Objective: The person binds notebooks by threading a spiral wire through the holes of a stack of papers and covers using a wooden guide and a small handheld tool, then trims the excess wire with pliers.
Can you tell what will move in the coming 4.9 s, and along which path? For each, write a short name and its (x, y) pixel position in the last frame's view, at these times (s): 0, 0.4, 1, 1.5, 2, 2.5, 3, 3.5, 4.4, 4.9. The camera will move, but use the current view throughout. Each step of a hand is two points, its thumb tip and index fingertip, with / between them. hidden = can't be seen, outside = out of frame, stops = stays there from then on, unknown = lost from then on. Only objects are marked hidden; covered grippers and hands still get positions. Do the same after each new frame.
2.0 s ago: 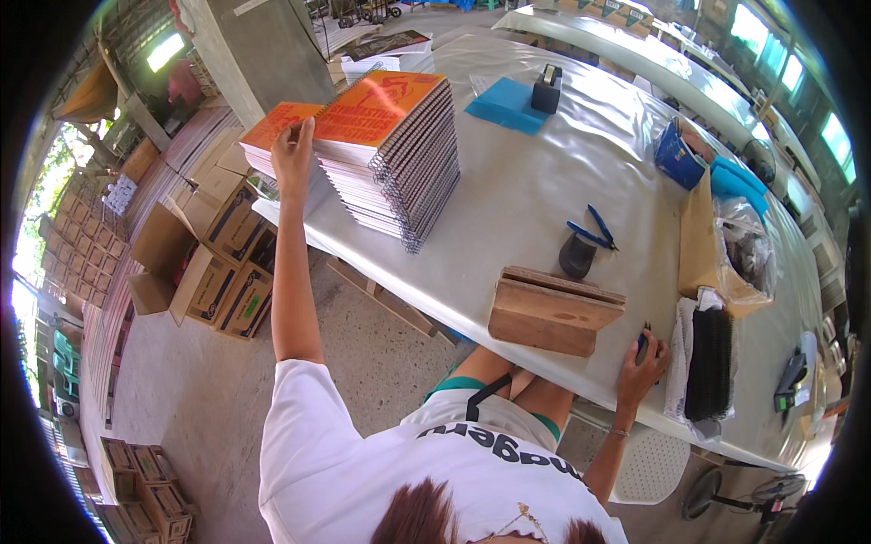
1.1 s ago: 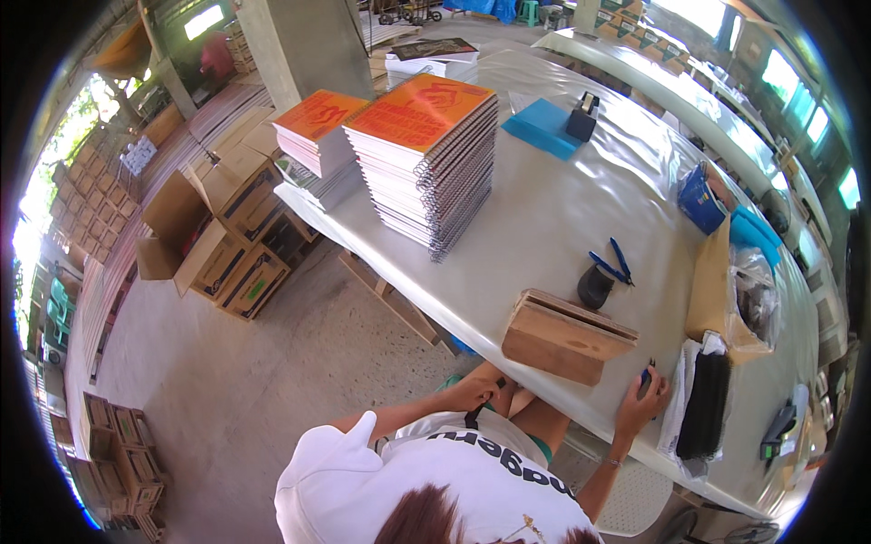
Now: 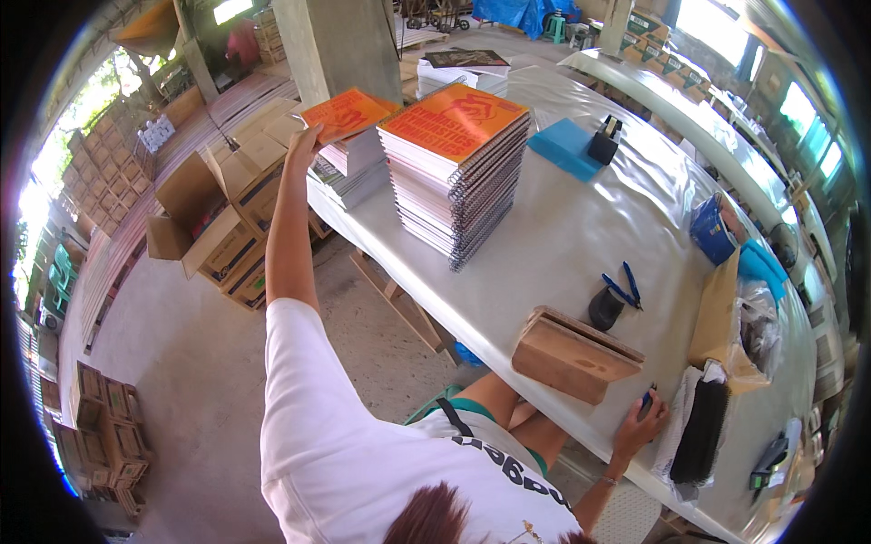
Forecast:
orange-covered notebook: (348, 113) (310, 50) (697, 336) (646, 357) (566, 313) (583, 317) (579, 312) stops
slotted wooden guide: (573, 355) (573, 355) (573, 355) (573, 355) (573, 355) (573, 355) (558, 330) (552, 328) stops
blue-handled pliers: (646, 403) (649, 403) (656, 404) (665, 406) stops
black spiral wire: hidden hidden hidden hidden hidden hidden (665, 368) (642, 364) (648, 378) (627, 379)
left hand: (319, 119)/(317, 121) (288, 105)/(270, 88) (624, 331)/(627, 295) (514, 298)/(507, 272) (527, 305)/(530, 264) (545, 254)/(549, 244) (609, 365)/(619, 328) (619, 359)/(613, 340) (618, 359)/(624, 342) (613, 373)/(619, 358)
right hand: (642, 403)/(654, 394) (667, 375)/(680, 363) (679, 369)/(687, 356) (658, 387)/(664, 379) (679, 398)/(695, 380) (699, 403)/(703, 398) (662, 374)/(665, 358) (637, 369)/(642, 353) (634, 364)/(636, 365) (598, 316)/(606, 294)

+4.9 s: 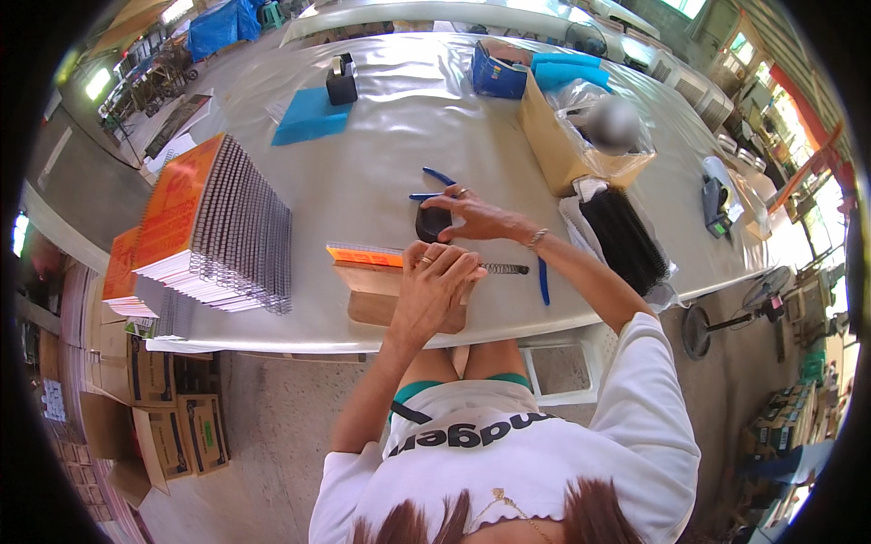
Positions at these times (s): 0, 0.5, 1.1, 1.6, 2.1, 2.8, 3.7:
slotted wooden guide: (381, 292) (380, 292) (383, 295) (411, 300) (410, 302) (423, 308) (422, 311)
small curved black tool: (433, 223) (465, 230) (490, 234) (483, 250) (471, 241) (470, 245) (455, 238)
black spiral wire: (501, 269) (518, 270) (523, 267) (512, 270) (503, 271) (487, 264) (481, 252)
left hand: (482, 277)/(477, 259) (483, 273)/(475, 255) (482, 270)/(473, 247) (459, 276)/(433, 262) (453, 275)/(427, 258) (438, 267)/(406, 245) (424, 263)/(384, 236)
right hand: (437, 232)/(429, 209) (459, 252)/(450, 213) (507, 218)/(465, 220) (486, 259)/(467, 244) (483, 262)/(457, 241) (463, 247)/(446, 235) (455, 250)/(446, 237)

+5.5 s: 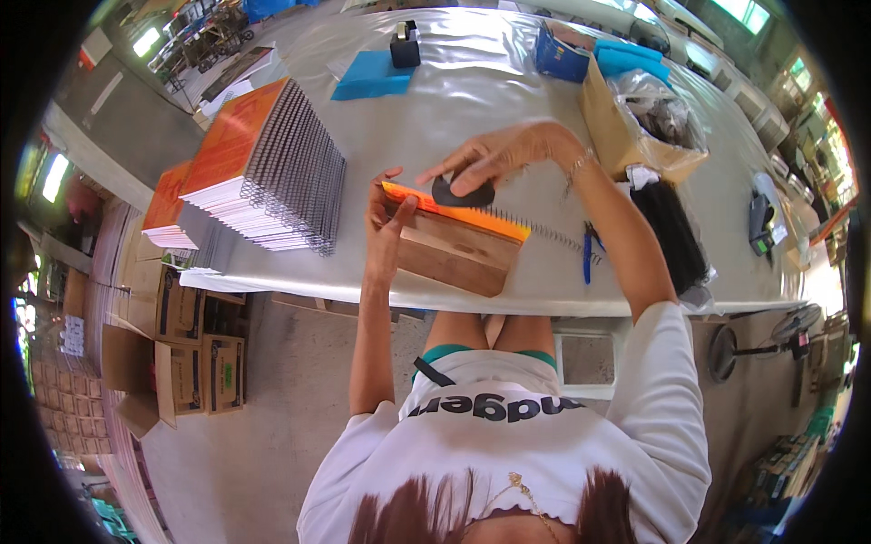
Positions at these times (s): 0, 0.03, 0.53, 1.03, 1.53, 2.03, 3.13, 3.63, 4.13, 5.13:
small curved black tool: (463, 190) (465, 183) (467, 156) (477, 191) (477, 180) (486, 166) (480, 190) (461, 170) (454, 186) hidden
black spiral wire: (517, 222) (505, 207) (496, 206) (491, 214) (484, 201) (490, 202) (496, 202) (496, 207) (486, 205) (473, 196)
left hand: (414, 193)/(401, 169) (414, 192)/(400, 168) (414, 192)/(400, 174) (415, 190)/(400, 175) (416, 190)/(403, 178) (425, 194)/(404, 173) (428, 193)/(407, 175) (426, 194)/(407, 176) (421, 194)/(406, 174) (409, 187)/(389, 155)
right hand: (456, 187)/(443, 176) (455, 188)/(444, 174) (455, 154)/(437, 157) (470, 168)/(463, 183) (466, 155)/(455, 165) (472, 168)/(461, 162) (466, 187)/(457, 190) (478, 155)/(466, 159) (458, 179)/(457, 183) (441, 178)/(448, 175)

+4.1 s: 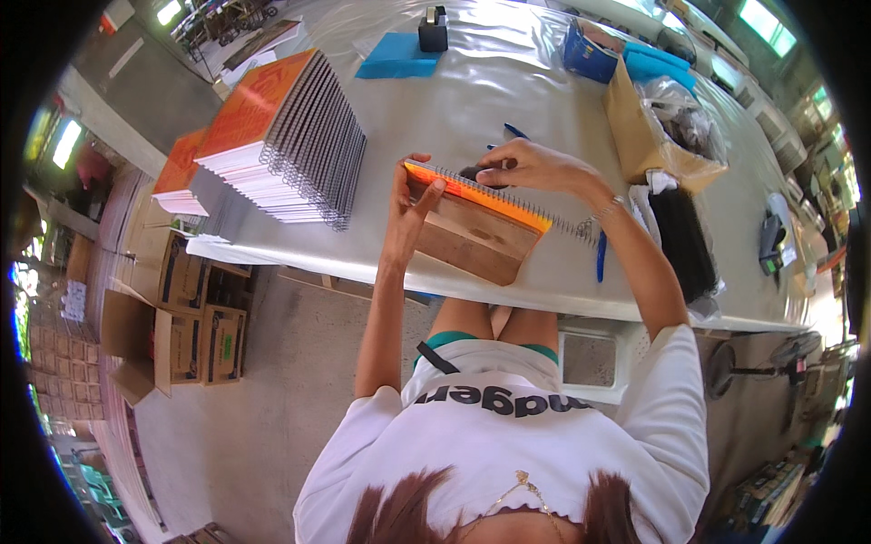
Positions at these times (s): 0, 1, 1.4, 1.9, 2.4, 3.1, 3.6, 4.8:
orange-covered notebook: (479, 197) (476, 195) (478, 194) (519, 204) (519, 205) (524, 206) (519, 206) (258, 98)
slotted wooden guide: (475, 239) (473, 238) (473, 238) (519, 245) (514, 244) (529, 240) (512, 243) (507, 236)
small curved black tool: (479, 174) hidden hidden (591, 165) stops
blue-handled pliers: (602, 256) (602, 256) (602, 256) (602, 256) (589, 240) (471, 241) (580, 236) (597, 247)
black spiral wire: (506, 199) (493, 189) (490, 188) (528, 196) (529, 194) (530, 196) (530, 196) (288, 94)
left hand: (442, 181)/(428, 160) (430, 173)/(412, 140) (431, 174)/(416, 144) (471, 211)/(456, 199) (468, 208)/(467, 198) (461, 222)/(469, 202) (458, 215)/(470, 196) (245, 77)/(260, 51)
right hand: (481, 169)/(478, 174) (463, 167)/(469, 165) (468, 166)/(474, 172) (592, 227)/(619, 200) (566, 267)/(595, 230) (461, 272)/(473, 227) (569, 255)/(587, 226) (589, 250)/(595, 230)

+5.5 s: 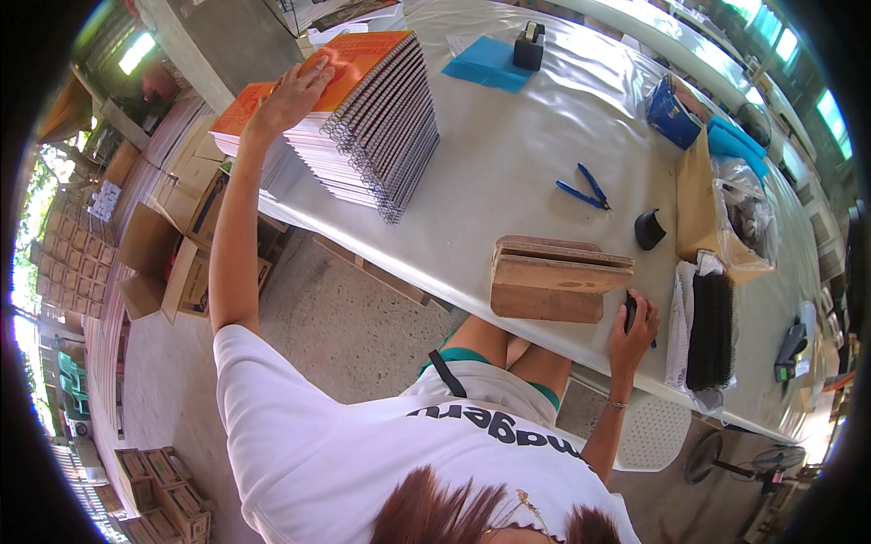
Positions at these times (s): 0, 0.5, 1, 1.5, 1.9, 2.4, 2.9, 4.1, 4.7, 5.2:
orange-covered notebook: (241, 109) (241, 109) (242, 115) (243, 41) (643, 205) (656, 235) (550, 251) (520, 220) stops
slotted wooden guide: (555, 279) (555, 279) (555, 279) (555, 279) (555, 279) (555, 279) (555, 279) (510, 255) stops
left hand: (307, 96)/(322, 68) (241, 90)/(229, 96) (227, 129)/(229, 133) (220, 130)/(204, 114) (609, 262)/(606, 219) (498, 249)/(483, 221) (503, 258)/(493, 219) (601, 271)/(586, 246) (602, 266)/(591, 250) (599, 266)/(598, 248)
right hand: (624, 310)/(635, 292) (626, 309)/(636, 292) (626, 310)/(636, 292) (648, 281)/(654, 264) (655, 273)/(659, 248) (660, 287)/(667, 277) (626, 301)/(630, 270) (631, 269)/(632, 253) (618, 278)/(621, 265) (619, 271)/(620, 269)

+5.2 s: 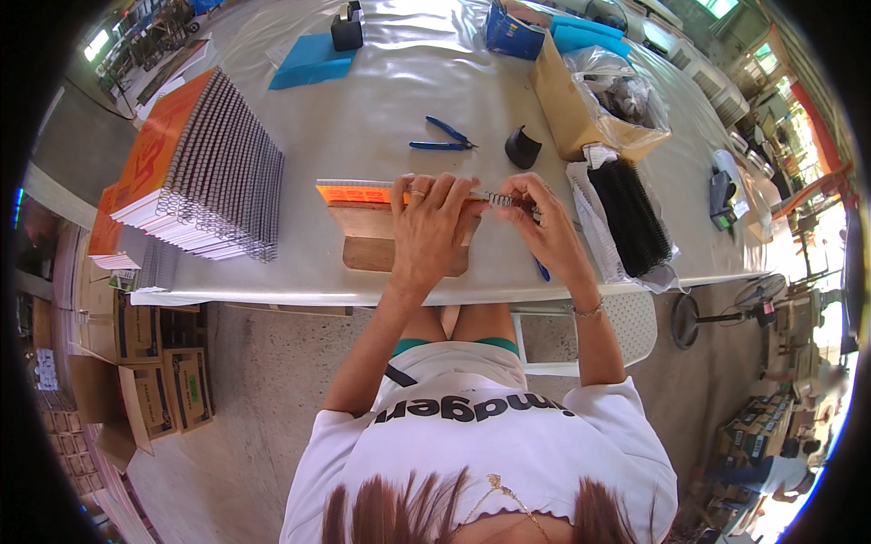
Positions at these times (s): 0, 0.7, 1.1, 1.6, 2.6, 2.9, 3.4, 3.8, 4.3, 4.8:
orange-covered notebook: (385, 194) (388, 194) (388, 193) (387, 192) (372, 194) (371, 193) (411, 191) stops
slotted wooden guide: (382, 235) (383, 237) (382, 238) (381, 238) (401, 240) (401, 240) (419, 243) stops
small curved black tool: (523, 148) (518, 148) (509, 161) (506, 171) (486, 195) (471, 187) (486, 168) (471, 176) (493, 167) (461, 161)
black spiral wire: (508, 201) (518, 216) (523, 211) (531, 207) (513, 220) (504, 215) (505, 197) (505, 205) (500, 192) (496, 190)
left hand: (481, 207)/(472, 190) (482, 208)/(482, 193) (490, 207)/(480, 191) (487, 204)/(477, 186) (463, 212)/(435, 196) (464, 213)/(435, 193) (450, 201)/(416, 170) (442, 201)/(409, 178) (431, 198)/(395, 167) (421, 194)/(365, 165)
right hand: (504, 203)/(504, 199) (511, 174)/(522, 146) (511, 172)/(502, 145) (546, 160)/(486, 150) (515, 194)/(464, 175) (478, 198)/(458, 177) (487, 181)/(461, 164) (481, 172)/(455, 164) (471, 174)/(478, 158) (452, 155)/(452, 158)

